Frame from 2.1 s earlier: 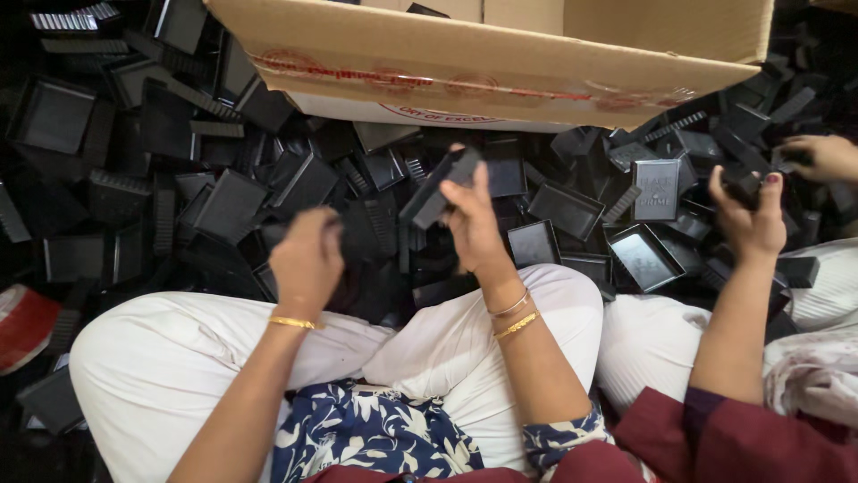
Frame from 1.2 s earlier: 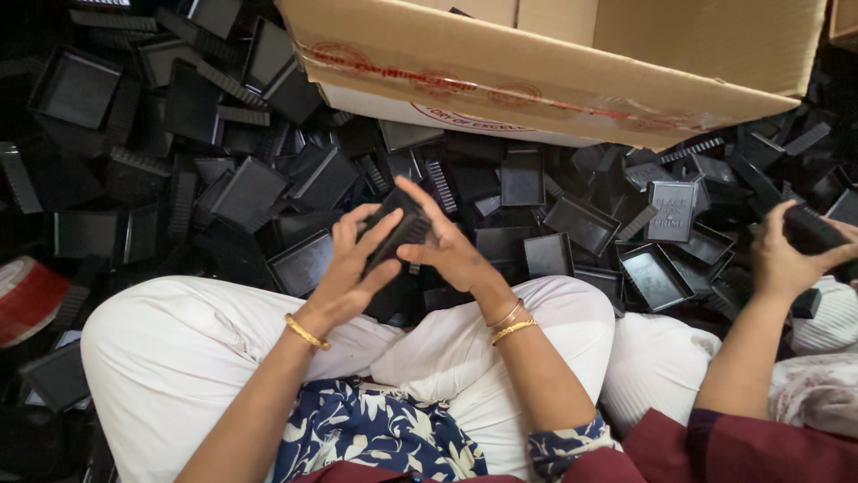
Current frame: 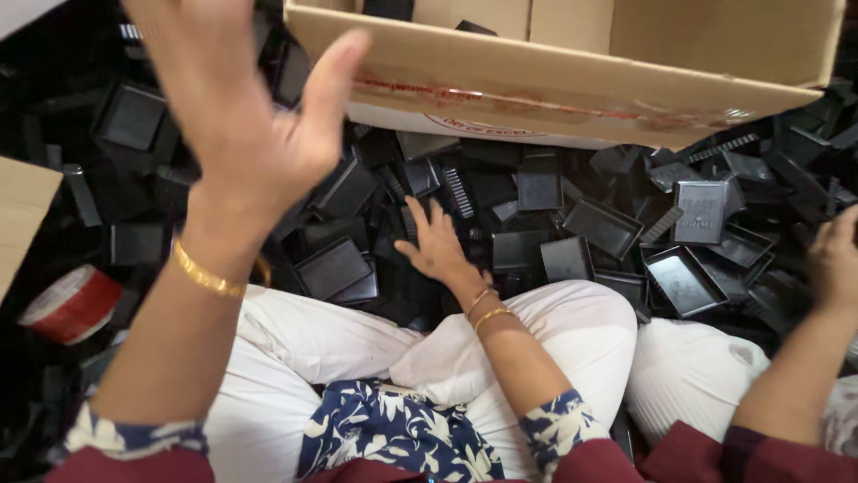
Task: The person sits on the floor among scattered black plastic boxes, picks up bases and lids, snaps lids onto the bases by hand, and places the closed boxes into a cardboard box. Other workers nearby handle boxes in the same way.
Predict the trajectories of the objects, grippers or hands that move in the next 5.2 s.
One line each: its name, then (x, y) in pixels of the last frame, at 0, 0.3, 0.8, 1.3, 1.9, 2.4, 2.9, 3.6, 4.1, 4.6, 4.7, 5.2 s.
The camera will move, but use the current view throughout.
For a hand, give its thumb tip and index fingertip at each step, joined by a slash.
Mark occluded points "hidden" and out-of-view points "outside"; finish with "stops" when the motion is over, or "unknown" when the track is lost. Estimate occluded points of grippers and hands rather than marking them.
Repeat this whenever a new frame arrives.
black plastic box base: (468, 58) outside stops
black ribbed plastic box base: hidden (412, 227) (484, 193) (483, 192) (479, 196) (492, 184) (482, 178) (474, 182) (470, 199) (464, 204) (465, 205) (459, 192)
black plastic box lid: hidden hidden hidden hidden hidden hidden hidden hidden hidden (128, 349) (123, 322) (396, 205)
left hand: (324, 64)/(263, 6) (111, 203)/(105, 206) (151, 238)/(141, 240) (219, 200)/(197, 153) (289, 170)/(231, 120) (302, 235)/(290, 206) (155, 343)/(147, 332) (110, 327)/(82, 328) (130, 334)/(77, 338) (141, 327)/(120, 348) (142, 301)/(128, 306) (420, 249)/(390, 174)
right hand: (399, 246)/(413, 199) (405, 246)/(406, 206) (488, 176)/(507, 146) (496, 172)/(507, 148) (502, 168)/(503, 150) (513, 153)/(513, 138) (499, 146)/(502, 134) (491, 151)/(495, 139) (483, 174)/(488, 157) (473, 181)/(480, 163) (475, 180)/(482, 162) (455, 229)/(456, 176)

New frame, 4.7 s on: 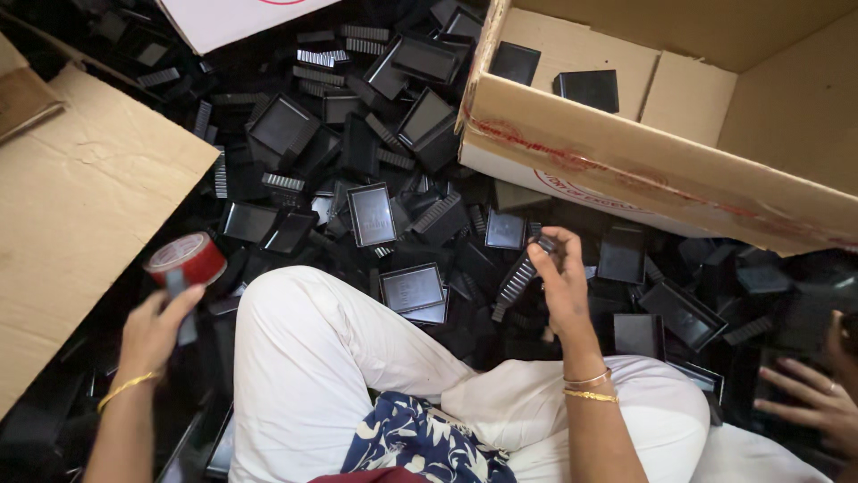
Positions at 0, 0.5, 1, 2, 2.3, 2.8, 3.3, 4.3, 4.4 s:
black ribbed plastic box base: (523, 274) (514, 265) (477, 275) (523, 129) (540, 77) stops
black plastic box lid: (181, 306) (456, 258) (465, 277) hidden hidden hidden hidden hidden hidden
black ribbed plastic box base: hidden hidden hidden hidden (478, 277) (477, 269) (464, 271) (463, 251) (466, 221)
black plastic box lid: hidden hidden (458, 231) (458, 231) (463, 237) (453, 264) (455, 268) hidden hidden
left hand: (203, 291)/(189, 292) (469, 305)/(457, 227) (489, 334)/(475, 238) unknown
right hand: (534, 250)/(543, 233) (508, 294)/(519, 243) (478, 309)/(494, 250) (470, 303)/(486, 276) (471, 307)/(477, 294) (472, 295)/(497, 237) (462, 303)/(486, 243) (481, 273)/(500, 243) (469, 277)/(492, 246)

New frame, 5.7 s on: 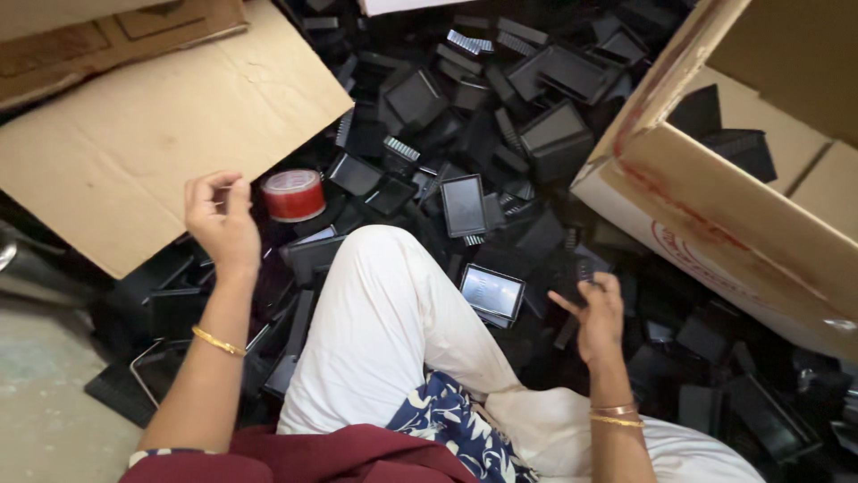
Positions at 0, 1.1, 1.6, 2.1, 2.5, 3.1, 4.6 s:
black ribbed plastic box base: (583, 275) (484, 336) (508, 312) (532, 301) (560, 291) (606, 296) (535, 277)
black plastic box lid: hidden (274, 282) (460, 193) (514, 286) (499, 239) hidden hidden
black plastic box lid: hidden hidden hidden hidden (508, 291) (502, 321) (523, 275)
left hand: (242, 182)/(238, 181) (274, 259)/(259, 242) (452, 207)/(453, 193) (505, 321)/(526, 273) (504, 266)/(498, 217) (505, 317)/(506, 289) (521, 302)/(534, 266)
right hand: (583, 283)/(587, 275) (469, 326)/(476, 297) (540, 293)/(528, 263) (558, 286)/(552, 265) (593, 285)/(595, 257) (645, 284)/(647, 271) (531, 301)/(558, 248)

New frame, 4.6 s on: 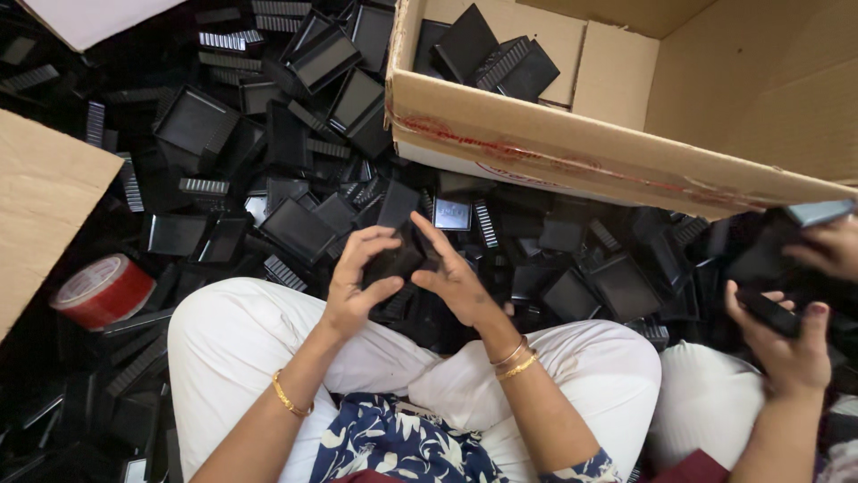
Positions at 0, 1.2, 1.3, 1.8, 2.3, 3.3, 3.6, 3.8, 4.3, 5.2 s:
black ribbed plastic box base: (406, 255) (486, 79) (495, 60) stops
black ribbed plastic box base: hidden hidden hidden hidden (419, 265) (402, 315) (400, 257) (395, 259) (391, 257) (399, 244)
black plastic box lid: hidden hidden hidden hidden hidden (364, 296) (381, 260) (377, 263) hidden hidden
right hand: (409, 280)/(414, 218) (388, 315)/(393, 264) (389, 326)/(389, 268) (409, 293)/(407, 257) (391, 298)/(407, 247) (410, 300)/(387, 260) (406, 278)/(413, 231) (407, 278)/(419, 226) (407, 287)/(421, 226) (430, 254)/(441, 219)

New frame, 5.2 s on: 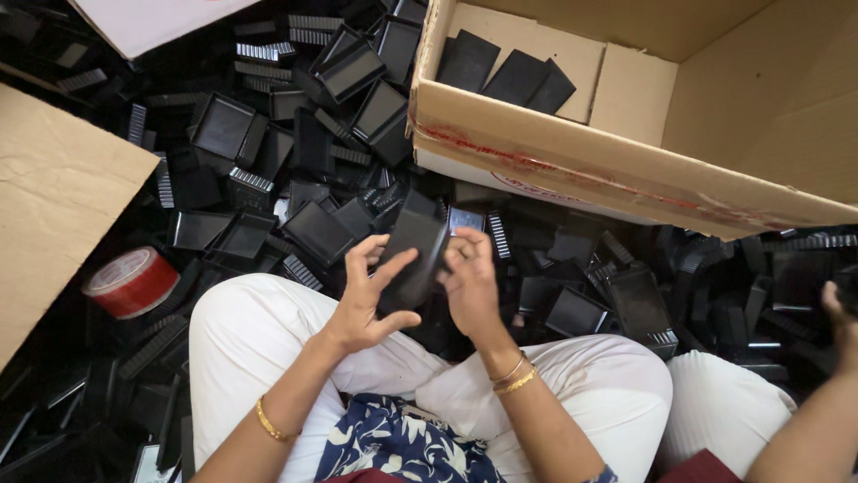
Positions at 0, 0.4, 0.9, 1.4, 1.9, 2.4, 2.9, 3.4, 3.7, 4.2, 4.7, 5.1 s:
black ribbed plastic box base: (414, 251) (414, 260) (410, 259) (409, 260) (507, 67) stops
black plastic box base: hidden hidden hidden hidden (392, 297) (402, 266) (428, 251) (425, 252) (428, 251) (424, 259) (416, 269) (416, 269)
left hand: (418, 317)/(411, 258) (417, 303)/(398, 250) (399, 279)/(381, 249) (393, 275)/(383, 253) (380, 106)/(325, 29) (159, 254)/(144, 247) (200, 329)/(185, 324) (209, 326)/(196, 328) (159, 315)/(155, 314) (134, 320)/(85, 309) (142, 317)/(83, 311) (146, 308)/(100, 308)
right hand: (444, 262)/(456, 228) (429, 267)/(441, 225) (420, 270)/(430, 231) (420, 278)/(432, 253) (409, 322)/(402, 291) (409, 294)/(419, 253) (428, 266)/(453, 223) (425, 267)/(448, 225) (429, 267)/(452, 224) (431, 274)/(452, 234) (425, 286)/(442, 244) (427, 284)/(446, 242)

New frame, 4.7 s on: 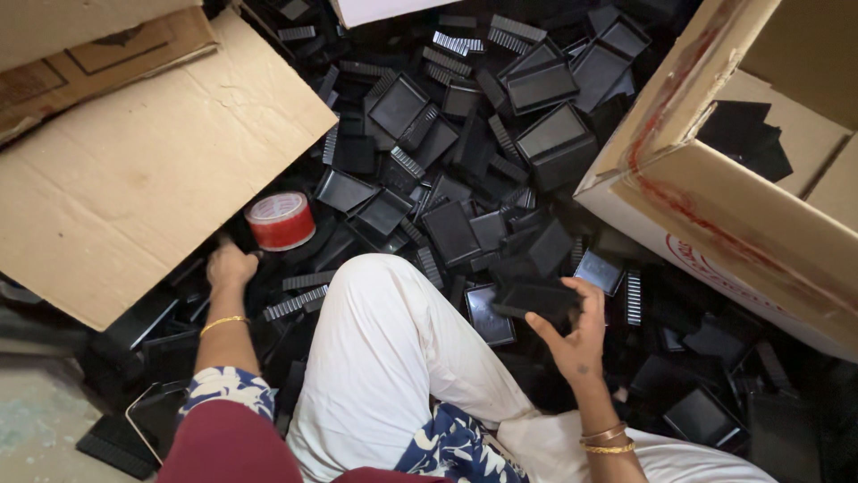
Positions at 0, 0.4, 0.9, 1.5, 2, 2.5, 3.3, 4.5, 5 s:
black plastic box base: (536, 299) (541, 301) (567, 300) (588, 309) (587, 303) (609, 310) outside stops
black plastic box lid: hidden (254, 241) (490, 200) (516, 300) (525, 285) hidden hidden hidden hidden
black ribbed plastic box base: hidden hidden hidden hidden hidden hidden (551, 304) (569, 292) (565, 284)
left hand: (267, 246)/(227, 224) (275, 240)/(242, 227) (470, 212)/(479, 181) (513, 322)/(536, 286) (522, 321)/(542, 276) (526, 306)/(536, 274) (700, 120)/(739, 64) (539, 335)/(556, 285) (545, 324)/(561, 274)
right hand: (529, 315)/(563, 280) (533, 314)/(569, 280) (544, 311)/(583, 275) (543, 306)/(577, 270) (531, 321)/(565, 267) (580, 299)/(584, 268) (533, 337)/(562, 295) (563, 301)/(595, 264) (568, 311)/(617, 257)

